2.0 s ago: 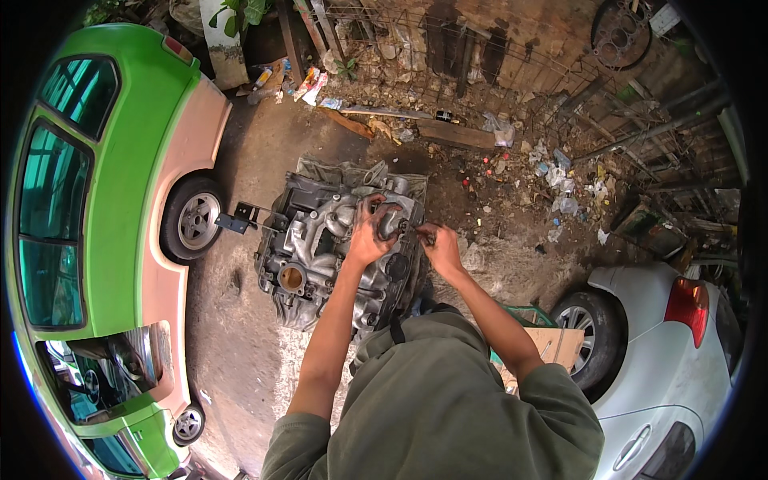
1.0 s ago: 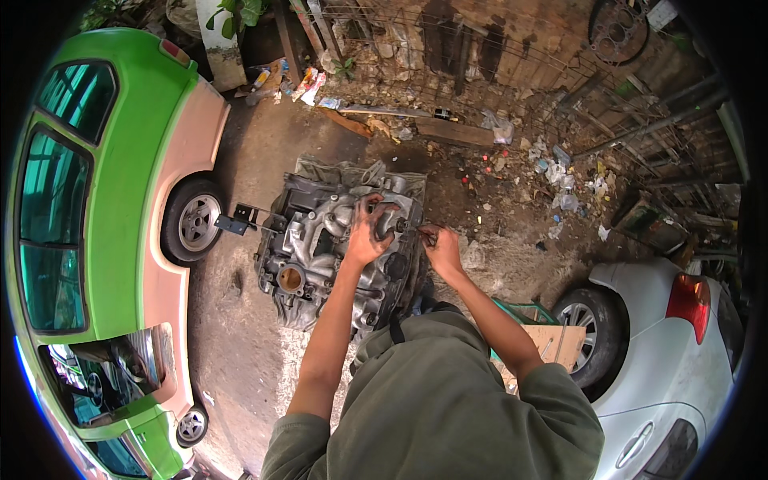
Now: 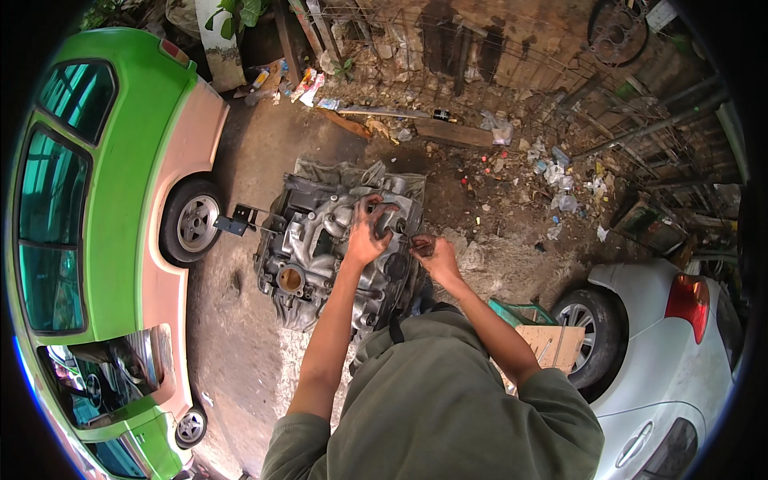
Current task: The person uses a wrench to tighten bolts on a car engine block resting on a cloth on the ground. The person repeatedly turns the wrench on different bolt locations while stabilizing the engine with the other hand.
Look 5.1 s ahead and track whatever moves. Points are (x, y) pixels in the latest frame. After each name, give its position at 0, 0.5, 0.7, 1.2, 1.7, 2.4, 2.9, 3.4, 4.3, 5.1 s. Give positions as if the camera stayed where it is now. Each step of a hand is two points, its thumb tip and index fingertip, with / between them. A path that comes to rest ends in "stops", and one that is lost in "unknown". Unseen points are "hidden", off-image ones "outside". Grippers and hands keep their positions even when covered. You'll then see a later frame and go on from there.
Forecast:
right hand: (412, 251)/(414, 243) (423, 249)/(423, 241) (425, 242)/(424, 233) (413, 251)/(415, 243) (423, 246)/(422, 236) (421, 237)/(418, 226) (419, 242)/(417, 233) (421, 237)/(420, 228) (424, 245)/(422, 236) (419, 246)/(415, 234)

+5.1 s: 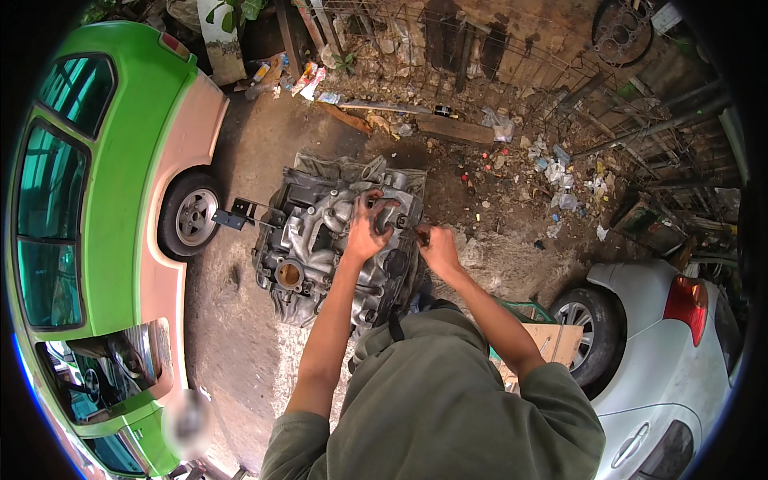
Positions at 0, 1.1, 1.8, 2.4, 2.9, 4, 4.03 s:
left hand: (388, 228)/(394, 204) (388, 228)/(394, 204) (399, 232)/(402, 216) (398, 234)/(403, 221) (398, 233)/(403, 218) (392, 237)/(399, 210) (390, 236)/(397, 208)

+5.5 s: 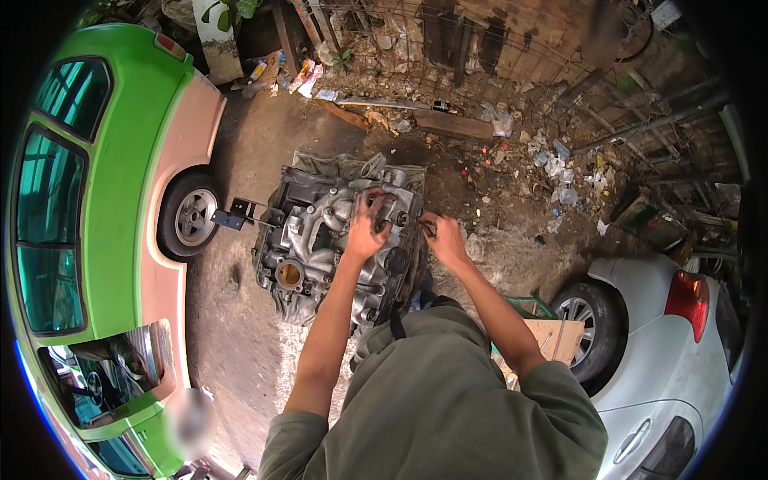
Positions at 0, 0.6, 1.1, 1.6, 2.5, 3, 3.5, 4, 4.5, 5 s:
small metal wrench: (420, 223) (419, 227) (418, 238) (419, 225) (418, 225) (422, 230) (419, 224) (419, 223) (409, 241) (421, 229)
left hand: (386, 224)/(392, 198) (384, 222)/(392, 197) (386, 223)/(392, 197) (389, 245)/(389, 210) stops
right hand: (424, 227)/(421, 218) (421, 232)/(418, 223) (416, 243)/(419, 238) (422, 229)/(423, 221) (423, 232)/(421, 223) (424, 243)/(425, 235) (423, 229)/(422, 220) (423, 229)/(420, 221) (409, 247)/(412, 243) (423, 233)/(423, 226)

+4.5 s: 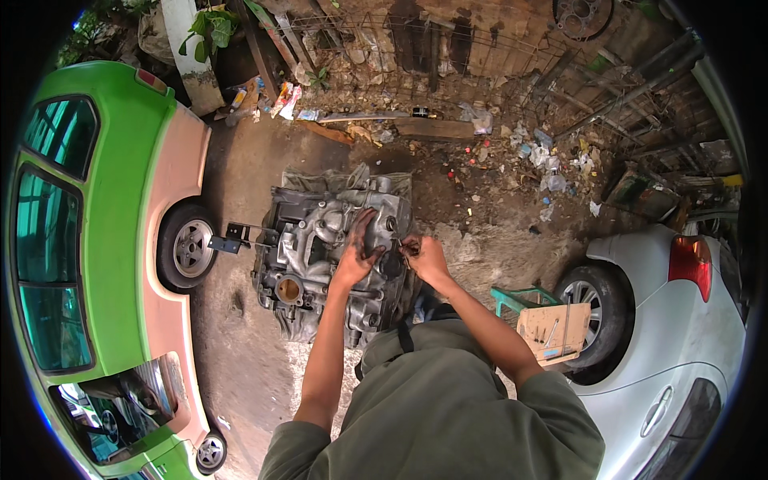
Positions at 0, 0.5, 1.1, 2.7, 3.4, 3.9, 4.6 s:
small metal wrench: (402, 245) (412, 232) (408, 226) (410, 229) (409, 224) (408, 226) (401, 236)
right hand: (403, 251)/(405, 247) (415, 236)/(414, 229) (413, 232)/(410, 223) (416, 233)/(414, 225) (414, 230)/(413, 222) (412, 231)/(409, 224) (408, 253)/(406, 238)

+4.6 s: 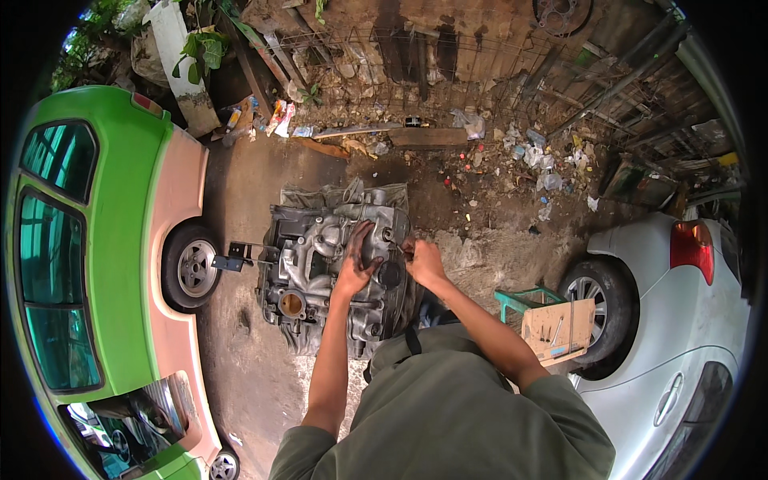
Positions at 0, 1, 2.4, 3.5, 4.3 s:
left hand: (382, 262)/(372, 226) (398, 235)/(396, 234) (390, 240)/(387, 234) (377, 250)/(373, 230) (378, 251)/(377, 232)
right hand: (407, 262)/(405, 247) (419, 245)/(415, 231) (414, 247)/(410, 236) (407, 241)/(407, 235) (408, 237)/(407, 232)

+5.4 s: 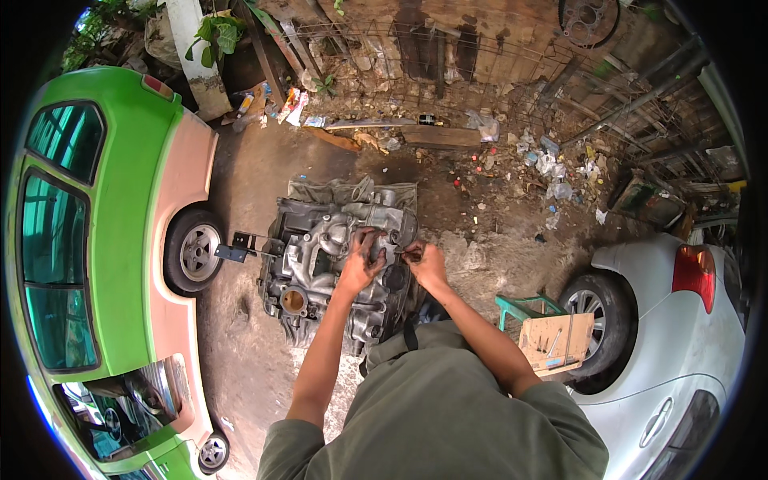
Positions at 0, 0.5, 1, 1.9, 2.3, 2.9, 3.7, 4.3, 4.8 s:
small metal wrench: (402, 253) (413, 244) (418, 241) (434, 214) (407, 242) (408, 245) (421, 248) (412, 233) (410, 230)
left hand: (382, 254)/(383, 233) (398, 245)/(397, 229) (411, 241)/(409, 230) (387, 242)/(390, 233) (376, 242)/(378, 225) stops
right hand: (403, 257)/(407, 253) (420, 250)/(419, 244) (433, 234)/(432, 232) (435, 215)/(427, 217) (408, 242)/(409, 243) (410, 246)/(414, 251) (422, 253)/(423, 258) (412, 233)/(419, 233) (412, 229)/(414, 225)

